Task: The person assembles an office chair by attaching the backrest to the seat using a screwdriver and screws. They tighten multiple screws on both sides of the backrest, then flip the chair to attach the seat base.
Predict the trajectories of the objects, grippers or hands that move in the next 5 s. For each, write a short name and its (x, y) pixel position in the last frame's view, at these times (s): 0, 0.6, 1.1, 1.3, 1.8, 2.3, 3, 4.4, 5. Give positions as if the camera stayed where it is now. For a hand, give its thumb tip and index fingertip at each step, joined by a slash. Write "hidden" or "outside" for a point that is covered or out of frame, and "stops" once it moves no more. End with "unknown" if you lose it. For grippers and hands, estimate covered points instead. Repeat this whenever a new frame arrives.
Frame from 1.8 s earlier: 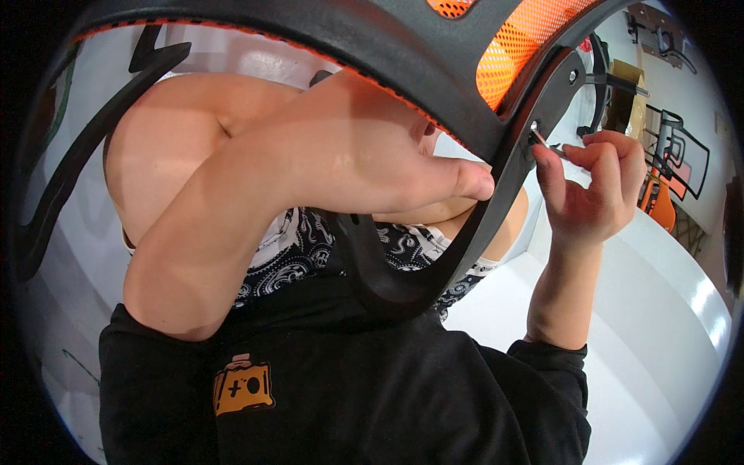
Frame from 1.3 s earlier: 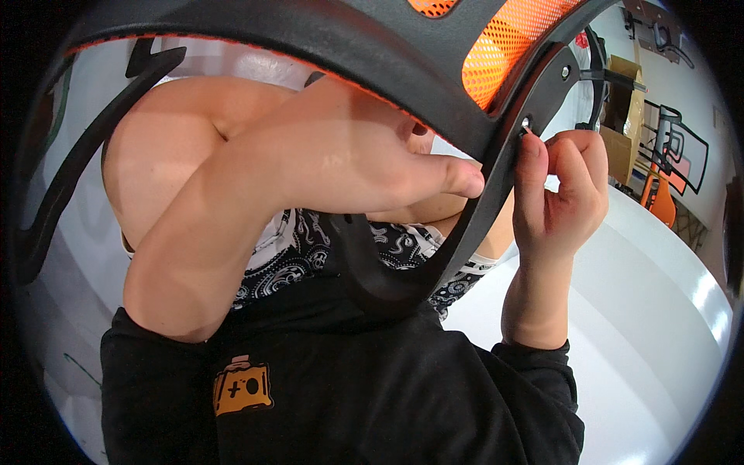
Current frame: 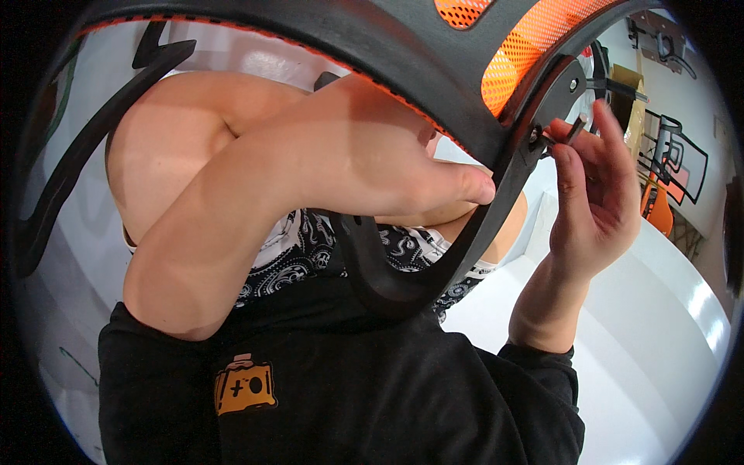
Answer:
orange mesh chair backrest with black armrests: (436, 56) (434, 57) (434, 57) (432, 61) (434, 57) (435, 62) (432, 58) (423, 71) (456, 64)
metal hex key: (566, 136) (528, 150) (520, 148) (514, 155) (506, 144) (528, 124) (547, 112) (530, 150) (538, 159)
left hand: (466, 194)/(468, 134) (465, 198)/(466, 135) (454, 194)/(457, 134) (471, 192)/(449, 153) (446, 195)/(451, 152) (448, 195)/(455, 150) (433, 193)/(439, 152) (466, 201)/(467, 148) (467, 169)/(480, 143)
right hand: (552, 151)/(579, 121) (535, 159)/(545, 142) (534, 164)/(542, 147) (527, 161)/(543, 146) (517, 154)/(526, 123) (527, 130)/(535, 118) (552, 149)/(530, 114) (527, 156)/(552, 131) (514, 147)/(541, 163)

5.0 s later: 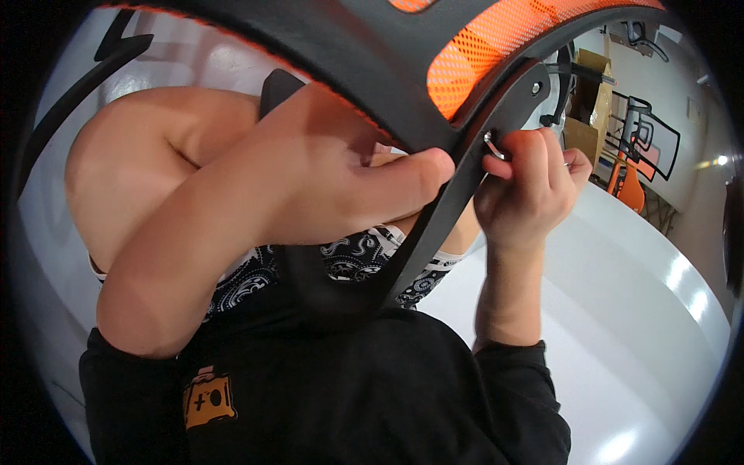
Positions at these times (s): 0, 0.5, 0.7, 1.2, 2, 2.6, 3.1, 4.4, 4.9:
orange mesh chair backrest with black armrests: (401, 56) (379, 47) (380, 42) (394, 46) (385, 48) (400, 48) (393, 47) (406, 47) (416, 46)
metal hex key: (496, 151) (584, 144) (556, 100) (539, 93) (542, 95) (536, 92) hidden (533, 89) (545, 85)
left hand: (416, 170)/(430, 140) (412, 166)/(423, 110) (414, 165)/(424, 110) (415, 166)/(415, 127) (415, 172)/(413, 101) (442, 167)/(428, 156) (426, 163)/(426, 118) (432, 166)/(446, 128) (436, 166)/(443, 134)
right hand: (469, 140)/(500, 154) (549, 143)/(564, 123) (549, 115)/(555, 100) (549, 101)/(545, 91) (531, 90)/(549, 76) (525, 91)/(532, 120) (567, 112)/(569, 100) (535, 105)/(545, 97) (540, 101)/(551, 81)

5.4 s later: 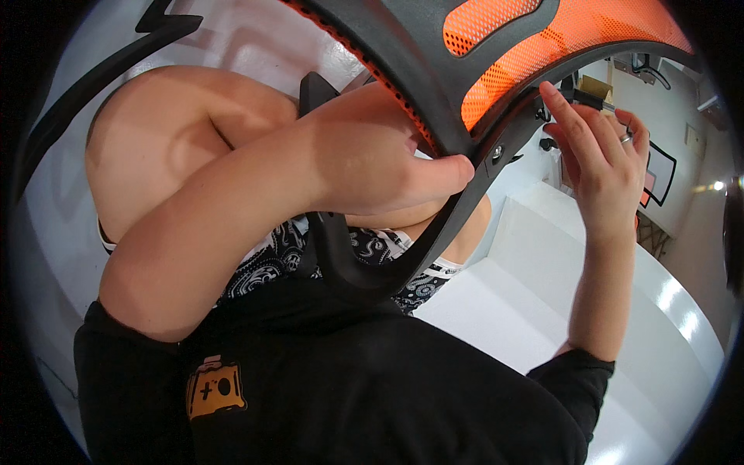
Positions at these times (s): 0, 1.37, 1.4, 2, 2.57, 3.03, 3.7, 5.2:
orange mesh chair backrest with black armrests: (448, 64) (405, 76) (405, 76) (409, 80) outside outside outside outside
metal hex key: (549, 117) hidden hidden (545, 123) (528, 120) (521, 115) hidden (490, 153)
left hand: (449, 167)/(467, 131) (437, 173)/(446, 133) (438, 174)/(447, 133) (441, 172)/(446, 147) (427, 155)/(442, 136) (424, 149)/(431, 144) (434, 149)/(452, 125) (446, 157)/(461, 121)
right hand: (556, 125)/(545, 87) (533, 102)/(546, 106) (531, 100)/(545, 104) (542, 113)/(554, 113) (522, 134)/(541, 117) (532, 124)/(544, 123) (538, 169)/(545, 157) (500, 161)/(508, 144)

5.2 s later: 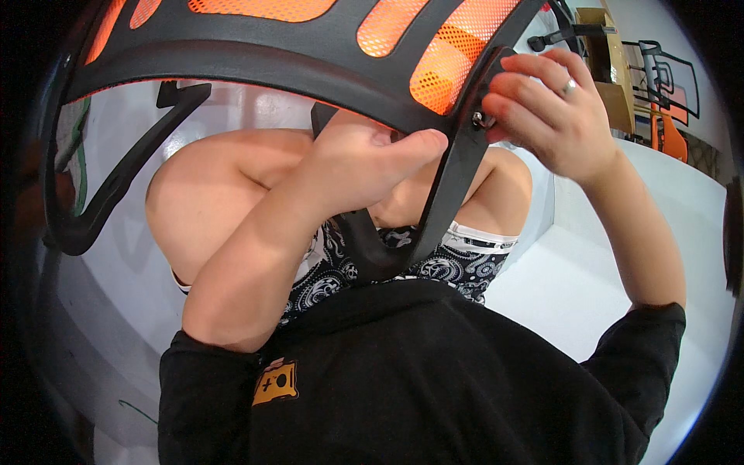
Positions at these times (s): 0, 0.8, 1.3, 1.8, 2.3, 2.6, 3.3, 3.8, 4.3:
orange mesh chair backrest with black armrests: (302, 46) (323, 42) outside outside outside outside outside outside hidden
metal hex key: (484, 121) (474, 127) (551, 191) (531, 212) (513, 228) (504, 236) (499, 240) (478, 241) (508, 230)
handful of silver screws: hidden hidden (496, 213) (496, 213) (502, 215) (507, 235) (501, 239) (482, 235) (509, 231)
left hand: (438, 140)/(444, 103) (423, 137)/(424, 110) (314, 118)/(320, 88) (309, 28)/(335, 40) (312, 12)/(336, 29) (284, 4)/(306, 21) (279, 13)/(307, 21) (304, 2)/(323, 9) outside
right hand: (497, 125)/(495, 106) (477, 130)/(490, 127) (554, 182)/(556, 175) (508, 201)/(508, 200) (499, 213)/(498, 217) (511, 223)/(505, 224) (510, 232)/(505, 233) (488, 226)/(482, 226) (521, 223)/(516, 223)

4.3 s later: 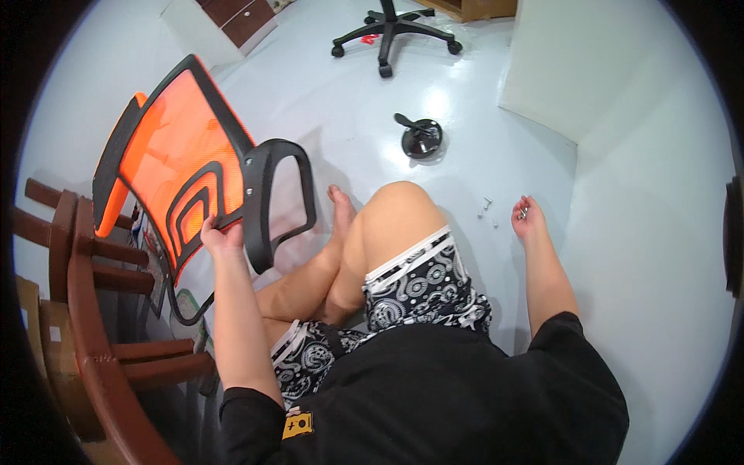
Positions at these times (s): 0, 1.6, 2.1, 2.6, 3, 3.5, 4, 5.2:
orange mesh chair backrest with black armrests: (192, 174) (229, 150) (249, 139) (230, 129) (209, 171) (231, 169) (204, 177) hidden
handful of silver screws: (523, 213) (564, 277) (528, 275) (474, 270) (408, 264) hidden hidden hidden
left hand: (209, 212)/(214, 203) (238, 197)/(248, 207) (254, 183)/(265, 197) (210, 164)/(230, 174) (250, 203)/(265, 201) (295, 208)/(305, 206) (143, 212)/(136, 213) unknown
right hand: (528, 194)/(523, 199) (561, 269)/(563, 278) unknown

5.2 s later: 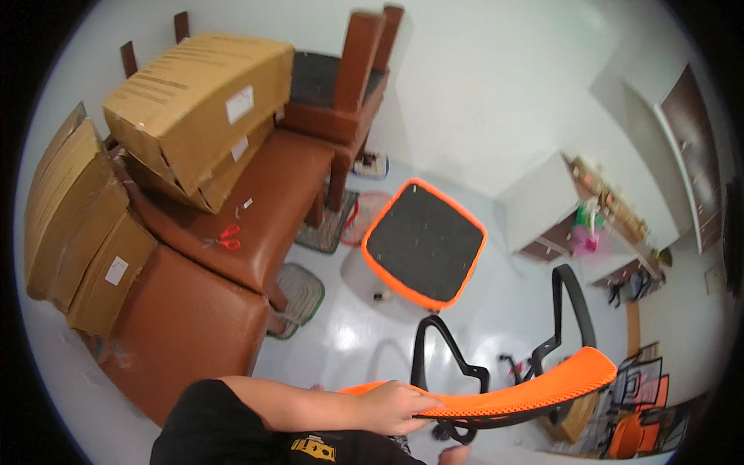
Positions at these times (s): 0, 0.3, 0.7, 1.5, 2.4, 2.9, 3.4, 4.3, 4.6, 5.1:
orange mesh chair backrest with black armrests: (500, 395) (575, 341) (534, 213) (472, 186) (494, 172) (499, 145) (492, 114) (432, 76) (421, 92) (438, 122)
handful of silver screws: hidden hidden hidden (456, 265) (499, 224) (539, 191) hidden hidden hidden (436, 179)
left hand: (435, 421)/(447, 406) (416, 378)/(430, 352) (464, 240)/(467, 224) (471, 157)/(471, 158) (484, 134)/(500, 127) (470, 105)/(474, 103) (475, 95)/(474, 88) (443, 42)/(434, 38) (456, 36)/(452, 41) (362, 95)/(365, 105)
right hand: (455, 437)/(450, 439) (491, 399)/(478, 391) (493, 337)/(469, 327) (440, 259)/(456, 235) (492, 211)/(498, 214) (529, 183)/(532, 185) (531, 172)/(533, 175) (400, 159)/(415, 161) (407, 158)/(424, 161) (414, 181)/(427, 178)

